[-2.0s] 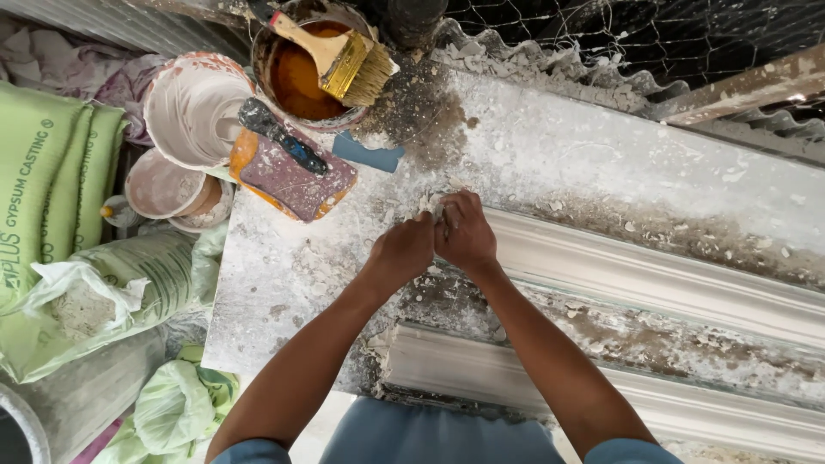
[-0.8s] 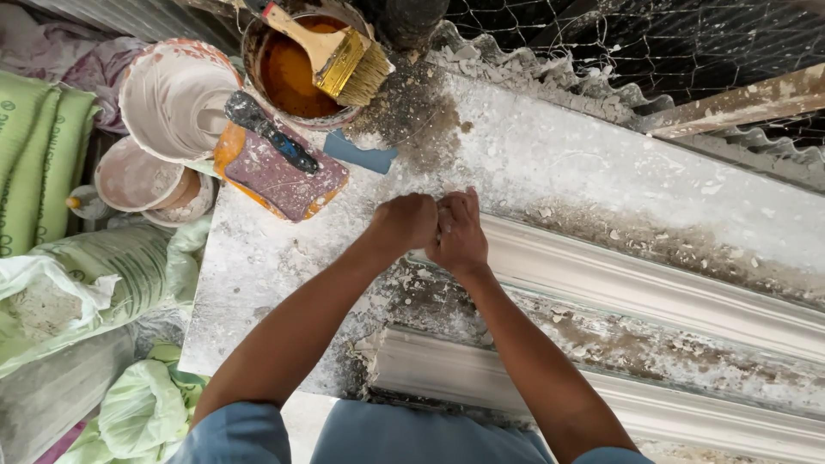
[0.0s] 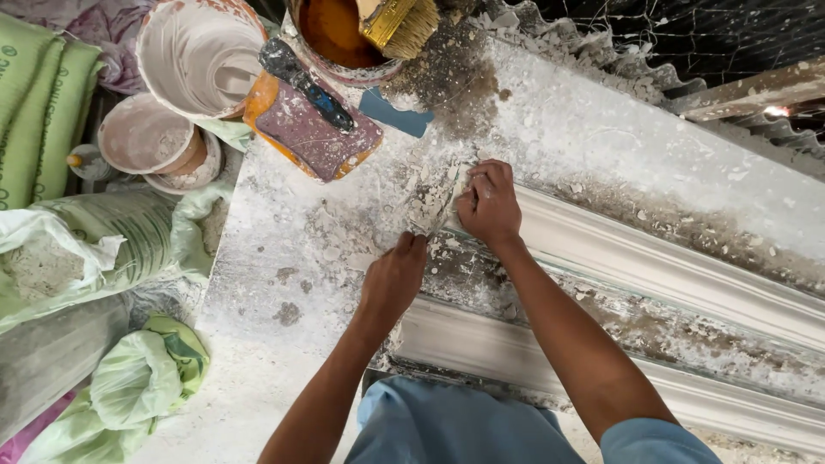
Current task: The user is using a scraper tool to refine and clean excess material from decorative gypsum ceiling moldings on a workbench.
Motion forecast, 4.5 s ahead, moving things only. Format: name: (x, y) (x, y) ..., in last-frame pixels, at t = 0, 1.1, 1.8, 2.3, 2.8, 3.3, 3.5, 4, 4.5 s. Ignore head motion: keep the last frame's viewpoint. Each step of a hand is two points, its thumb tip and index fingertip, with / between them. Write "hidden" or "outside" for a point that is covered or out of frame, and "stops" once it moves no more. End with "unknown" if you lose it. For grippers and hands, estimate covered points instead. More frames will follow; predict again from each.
purple-handled metal scraper: (419, 236) (419, 228) (420, 222) (378, 224) (364, 378) (390, 364) (391, 359) (382, 355) (360, 350)
left hand: (422, 252)/(417, 248) (418, 244)/(412, 245) (420, 230)/(418, 239) (377, 231)/(376, 228) (368, 382)/(359, 364) (387, 391)/(378, 367) (391, 378)/(383, 364) (384, 376)/(381, 370) (372, 362)/(360, 347)
right hand: (471, 192)/(474, 192) (477, 191)/(473, 184) (456, 217)/(457, 209) (460, 200)/(460, 196) (431, 269)/(426, 264) (411, 352)/(405, 317) (408, 351)/(404, 317) (401, 353)/(399, 320) (398, 337)/(396, 306)

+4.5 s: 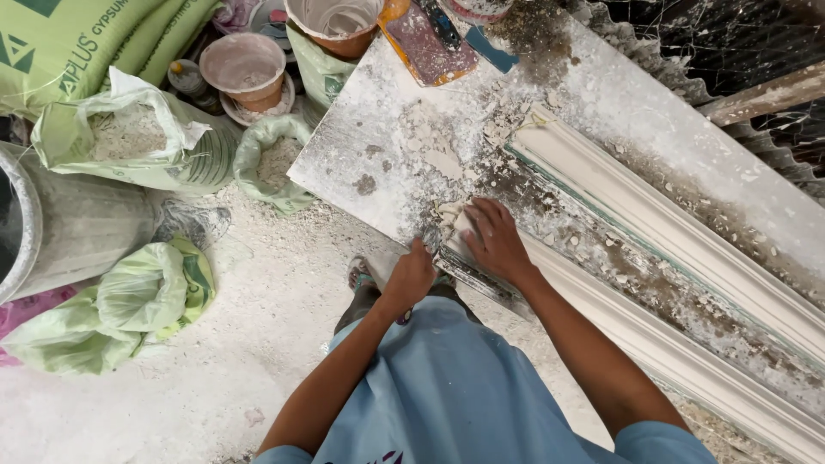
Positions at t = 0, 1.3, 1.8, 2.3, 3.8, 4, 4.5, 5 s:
purple-handled metal scraper: (420, 245) (423, 233) (432, 232) (428, 236) (445, 223) (442, 229) (451, 229) (456, 219)
left hand: (429, 257)/(420, 243) (422, 247)/(414, 230) (427, 246)/(423, 240) (419, 251)/(418, 241) (435, 239)/(434, 233) (429, 243)/(428, 234) (442, 245)/(440, 240) (444, 227)/(445, 225)
right hand: (464, 235)/(470, 207) (460, 225)/(464, 220) (456, 225)/(460, 217) (461, 221)/(471, 231) (469, 224)/(475, 219) (468, 224)/(476, 218) (472, 219)/(479, 217) (474, 213)/(480, 208)

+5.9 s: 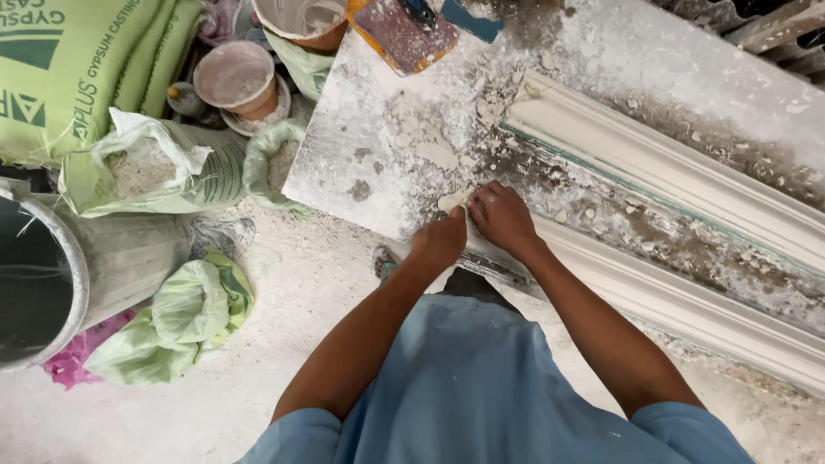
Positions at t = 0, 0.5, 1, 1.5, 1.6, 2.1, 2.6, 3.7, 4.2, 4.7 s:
purple-handled metal scraper: (459, 213) (448, 230) (449, 229) (459, 222) (462, 219) (455, 220) (448, 220) (431, 236) (448, 238) (429, 229)
left hand: (455, 229)/(452, 224) (442, 251)/(440, 236) (440, 249)/(439, 237) (448, 243)/(448, 229) (451, 240)/(451, 230) (463, 219)/(462, 209) (442, 227)/(441, 217) (446, 220)/(437, 221) (438, 254)/(439, 245) (425, 241)/(421, 237)
right hand: (471, 207)/(476, 204) (474, 214)/(478, 211) (475, 224)/(477, 219) (481, 238)/(494, 242) (480, 236)/(494, 241) (474, 235)/(481, 198) (472, 233)/(477, 199) (468, 240)/(477, 205) (478, 243)/(482, 214) (477, 243)/(485, 214)

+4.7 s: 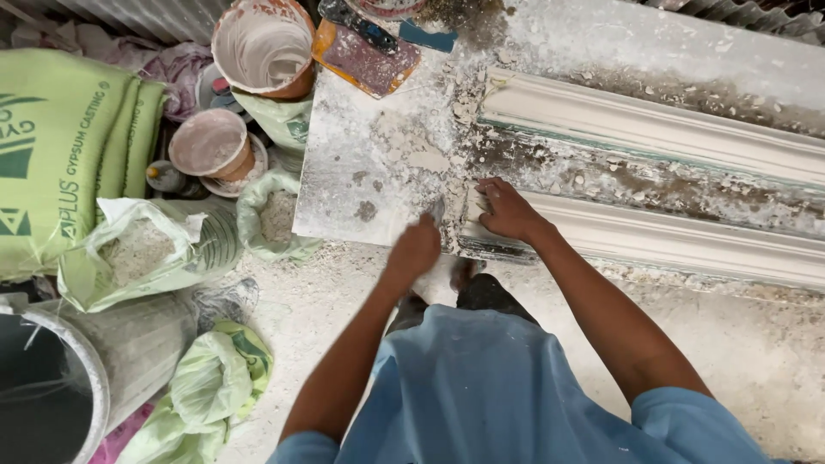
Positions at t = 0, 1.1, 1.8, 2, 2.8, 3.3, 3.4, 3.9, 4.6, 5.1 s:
purple-handled metal scraper: (433, 217) (448, 246) (456, 234) (462, 220) (454, 202) (424, 258) (427, 258) (439, 231) (436, 221) (428, 216)
left hand: (433, 229)/(427, 227) (446, 260)/(442, 249) (452, 252)/(451, 237) (456, 234)/(454, 230) (459, 201)/(451, 204) (422, 293)/(427, 260) (429, 286)/(433, 257) (430, 258)/(441, 230) (426, 243)/(434, 224) (427, 232)/(436, 214)
right hand: (482, 217)/(481, 190) (487, 231)/(486, 225) (488, 229)/(495, 233) (489, 225)/(495, 228) (488, 219)/(493, 217) stops

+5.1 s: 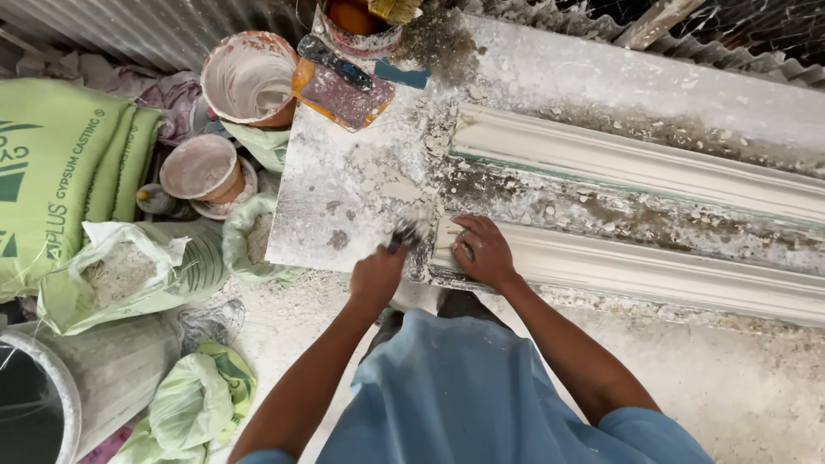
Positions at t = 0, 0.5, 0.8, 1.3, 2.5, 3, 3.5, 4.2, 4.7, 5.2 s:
purple-handled metal scraper: (398, 241) (387, 251) (432, 190) (408, 207) (404, 188) (385, 206) (379, 192) (333, 198) (302, 200) (284, 214)
left hand: (396, 257)/(406, 240) (382, 270)/(390, 250) (434, 206)/(435, 199) (409, 226)/(408, 216) (409, 204)/(405, 197) (394, 220)/(390, 223) (383, 204)/(381, 202) (343, 213)/(326, 204) (322, 209)/(305, 202) (311, 232)/(308, 219)
right hand: (456, 247)/(464, 248) (456, 247)/(464, 246) (462, 249)/(460, 229) (472, 233)/(470, 214) (476, 234)/(472, 213) (476, 235)/(472, 215) (475, 236)/(471, 217) (474, 236)/(468, 218) (478, 237)/(473, 219) (481, 238)/(474, 223)

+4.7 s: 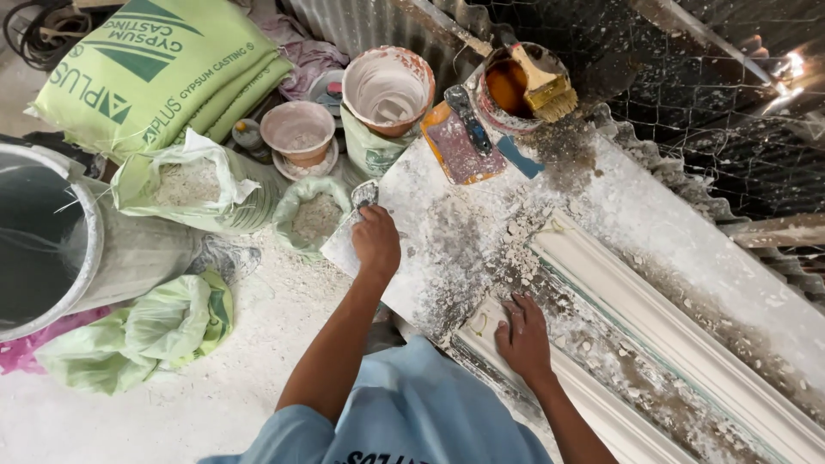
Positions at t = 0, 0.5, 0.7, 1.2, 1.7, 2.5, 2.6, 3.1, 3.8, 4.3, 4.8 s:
purple-handled metal scraper: (366, 204) (347, 212) (350, 235) (294, 275) (359, 158) (551, 302) (554, 307) (542, 306) (452, 261) (448, 259) (467, 232)
left hand: (379, 221)/(368, 206) (362, 240)/(365, 226) (362, 258)/(372, 254) (299, 284)/(293, 272) (362, 173)/(362, 147) (537, 326)/(543, 306) (540, 336)/(547, 315) (532, 309)/(539, 285) (462, 286)/(467, 293) (426, 288)/(444, 268) (447, 260)/(460, 245)
right hand: (505, 321)/(507, 301) (506, 323)/(506, 305) (499, 314)/(498, 299) (480, 291)/(475, 287) (494, 309)/(503, 295) (536, 330)/(517, 313) (547, 325)/(524, 324) (554, 315)/(544, 308) (468, 282)/(460, 287) (539, 325)/(552, 309) (538, 329)/(546, 317)

